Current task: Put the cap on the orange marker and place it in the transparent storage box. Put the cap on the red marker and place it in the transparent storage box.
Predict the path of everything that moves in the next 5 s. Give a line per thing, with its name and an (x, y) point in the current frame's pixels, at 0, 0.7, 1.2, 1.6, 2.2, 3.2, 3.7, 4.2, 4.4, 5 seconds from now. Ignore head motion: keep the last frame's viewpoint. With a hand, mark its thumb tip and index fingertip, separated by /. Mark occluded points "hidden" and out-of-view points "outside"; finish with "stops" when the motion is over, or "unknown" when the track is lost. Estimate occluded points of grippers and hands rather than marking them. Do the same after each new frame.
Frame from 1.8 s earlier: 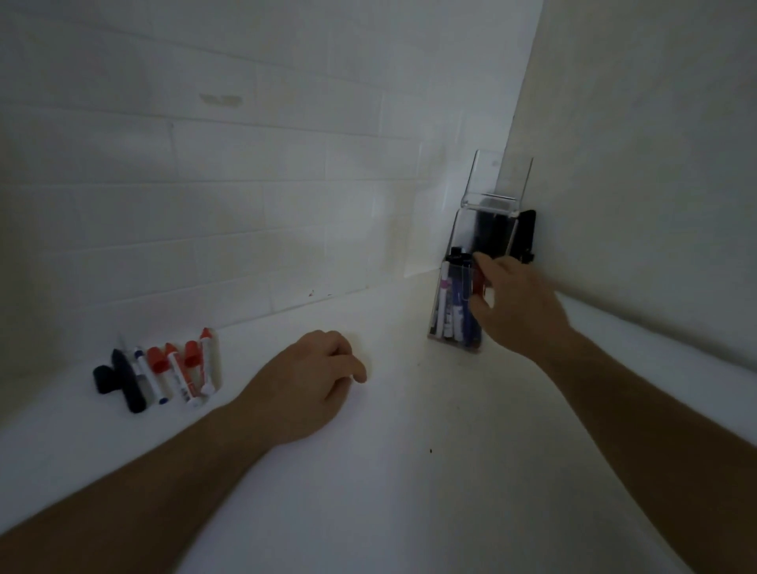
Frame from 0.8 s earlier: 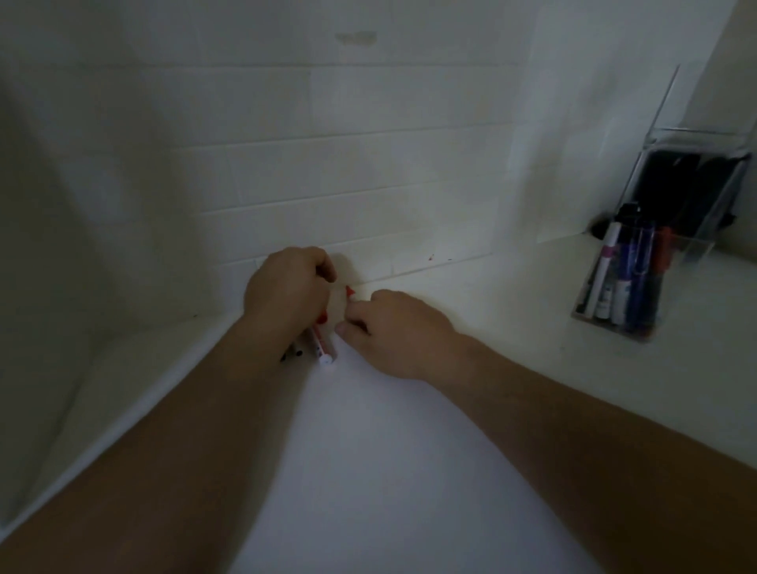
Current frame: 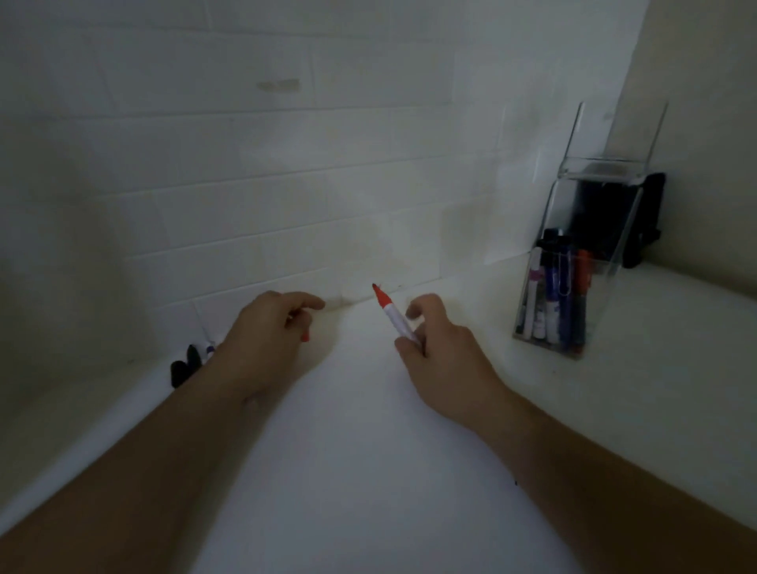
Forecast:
white marker with red tip: (396, 317) (401, 324) (393, 336) (400, 333) (572, 171) (597, 296) stops
red marker cap: (304, 335) (346, 312) (372, 337) (381, 332) (594, 120) (605, 269) stops
white marker with red tip: (239, 371) (239, 371) (239, 371) (239, 371) (239, 371) (239, 371) (213, 371) (381, 347) (386, 357) (438, 296)
red marker cap: (225, 356) (225, 356) (225, 356) (225, 356) (225, 356) (225, 356) (221, 364) (223, 351) (228, 346) (376, 298)
left hand: (307, 314)/(326, 309) (336, 317)/(352, 303) (368, 337)/(365, 345) (376, 333)/(374, 341) (411, 365)/(434, 329) (375, 366)/(391, 361) (214, 330)/(233, 326) (232, 356)/(248, 343) (241, 348)/(250, 340) (372, 310)/(384, 289)
right hand: (403, 336)/(406, 316) (400, 318)/(393, 310) (388, 336)/(387, 329) (392, 333)/(388, 330) (568, 151)/(582, 131) (437, 317)/(430, 298) (229, 392)/(225, 383) (375, 360)/(398, 367) (384, 372)/(413, 379) (433, 309)/(446, 297)

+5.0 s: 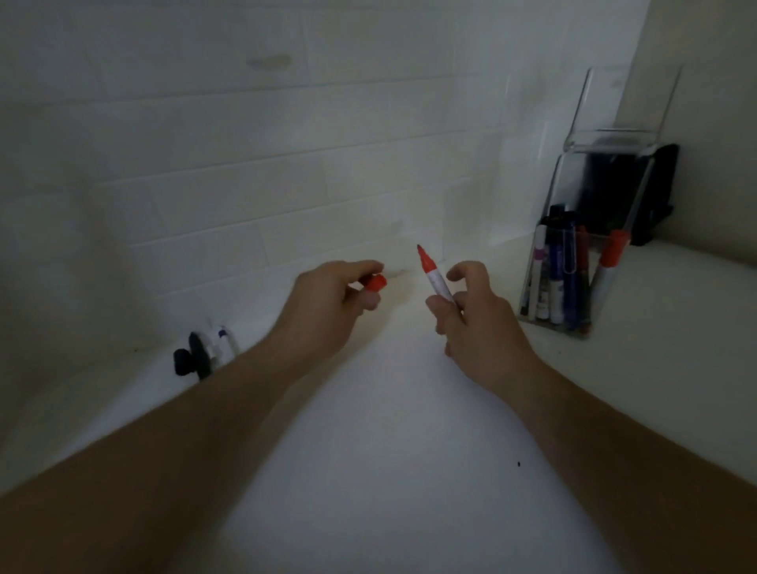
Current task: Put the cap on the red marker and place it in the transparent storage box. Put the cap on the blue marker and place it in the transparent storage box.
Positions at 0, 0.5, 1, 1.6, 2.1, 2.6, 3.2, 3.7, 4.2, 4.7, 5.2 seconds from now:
white marker with red tip: (436, 279) (427, 314) (425, 324) (422, 317) (607, 205) (597, 235) (587, 268) stops
red marker cap: (375, 283) (378, 308) (400, 321) (401, 315) (627, 145) (614, 189) (599, 238) stops
thin white and blue marker: (226, 344) (226, 344) (226, 344) (226, 344) (226, 344) (226, 344) (206, 355) (250, 359) (320, 346) (335, 344) (354, 327)
small whitish marker cap: hidden (209, 347) (209, 347) (209, 347) (209, 347) (209, 347) hidden hidden hidden hidden (284, 326)
left hand: (371, 295)/(383, 274) (383, 321)/(388, 306) (403, 321)/(395, 331) (406, 316)/(407, 306) (409, 326)/(412, 312) (405, 333)/(408, 337) (202, 289)/(206, 301) (224, 349)/(207, 344) (221, 356)/(201, 364) (257, 342)/(269, 330) (287, 340)/(290, 327)
right hand: (432, 293)/(446, 281) (419, 312)/(421, 313) (413, 320)/(426, 335) (418, 311)/(408, 294) (610, 172)/(632, 138) (570, 214)/(571, 205) (229, 366)/(217, 347) (286, 355)/(261, 340) (335, 349)/(344, 349) (354, 352)/(354, 345) (381, 344)/(362, 328)

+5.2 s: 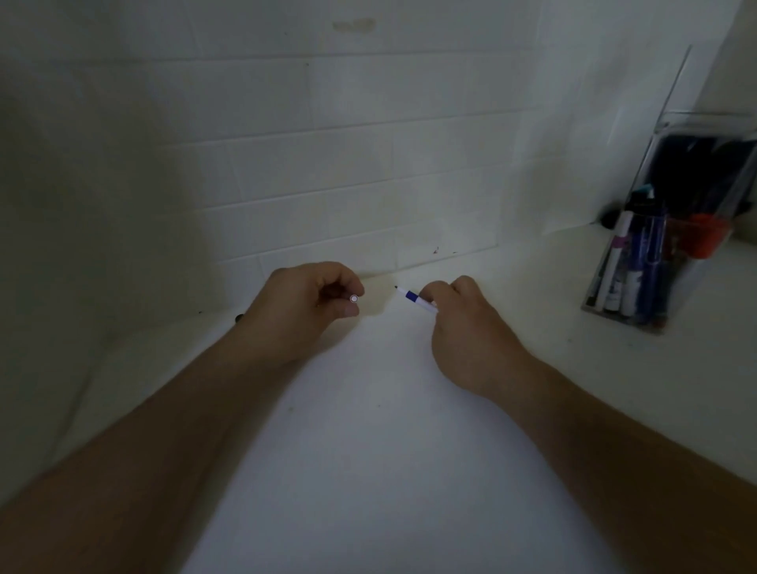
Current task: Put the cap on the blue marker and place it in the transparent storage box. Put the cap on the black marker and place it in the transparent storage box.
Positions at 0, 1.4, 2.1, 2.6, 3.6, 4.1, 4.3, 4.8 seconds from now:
thin white and blue marker: (422, 303) (414, 317) (428, 320) (720, 154) (682, 269) stops
small whitish marker cap: (352, 297) (387, 312) (402, 320) (724, 107) (672, 234) stops
black marker: (268, 335) (268, 335) (268, 335) (268, 335) (268, 335) (332, 304) (446, 314) (536, 297)
black marker cap: (240, 318) (240, 318) (240, 318) (240, 318) (243, 319) (245, 319) (256, 321) (459, 278)
left hand: (353, 312)/(359, 299) (387, 306)/(384, 317) (406, 316)/(402, 321) (522, 339)/(516, 344) (321, 276)/(329, 275) (247, 334)/(247, 321) (261, 335)/(272, 333) (464, 295)/(473, 280)
right hand: (445, 323)/(426, 306) (400, 312)/(411, 320) (411, 315)/(410, 321) (704, 139)/(703, 123) (377, 331)/(359, 306) (322, 326)/(340, 316) (439, 318)/(457, 305) (514, 295)/(501, 292)

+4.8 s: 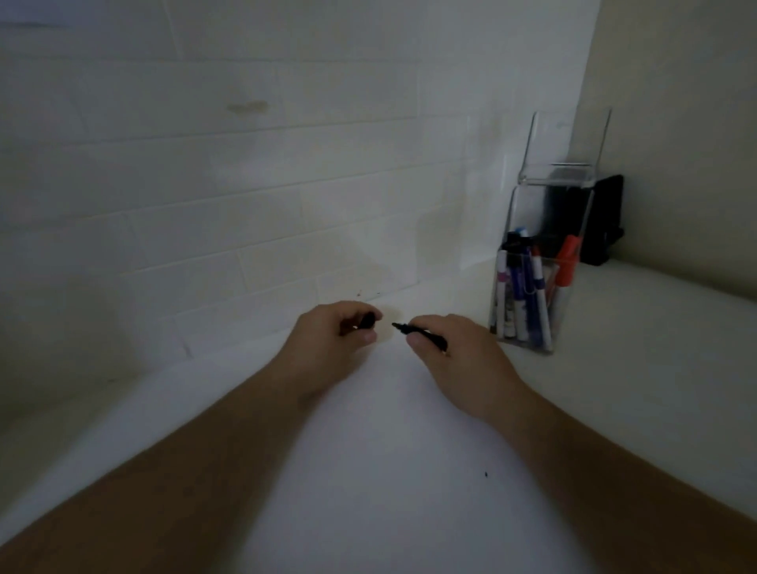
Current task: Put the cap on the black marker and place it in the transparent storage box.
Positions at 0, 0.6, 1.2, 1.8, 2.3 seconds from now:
black marker: (422, 335) (413, 350) (420, 349) (416, 354) (434, 297)
black marker cap: (365, 321) (382, 347) (395, 344) (398, 347) (431, 271)
left hand: (373, 336)/(380, 321) (388, 358)/(401, 331) (390, 345)/(402, 343) (400, 347)/(407, 344) (414, 305)/(406, 267)
right hand: (413, 332)/(405, 329) (404, 347)/(400, 345) (411, 346)/(410, 355) (411, 350)/(415, 360) (441, 298)/(427, 289)

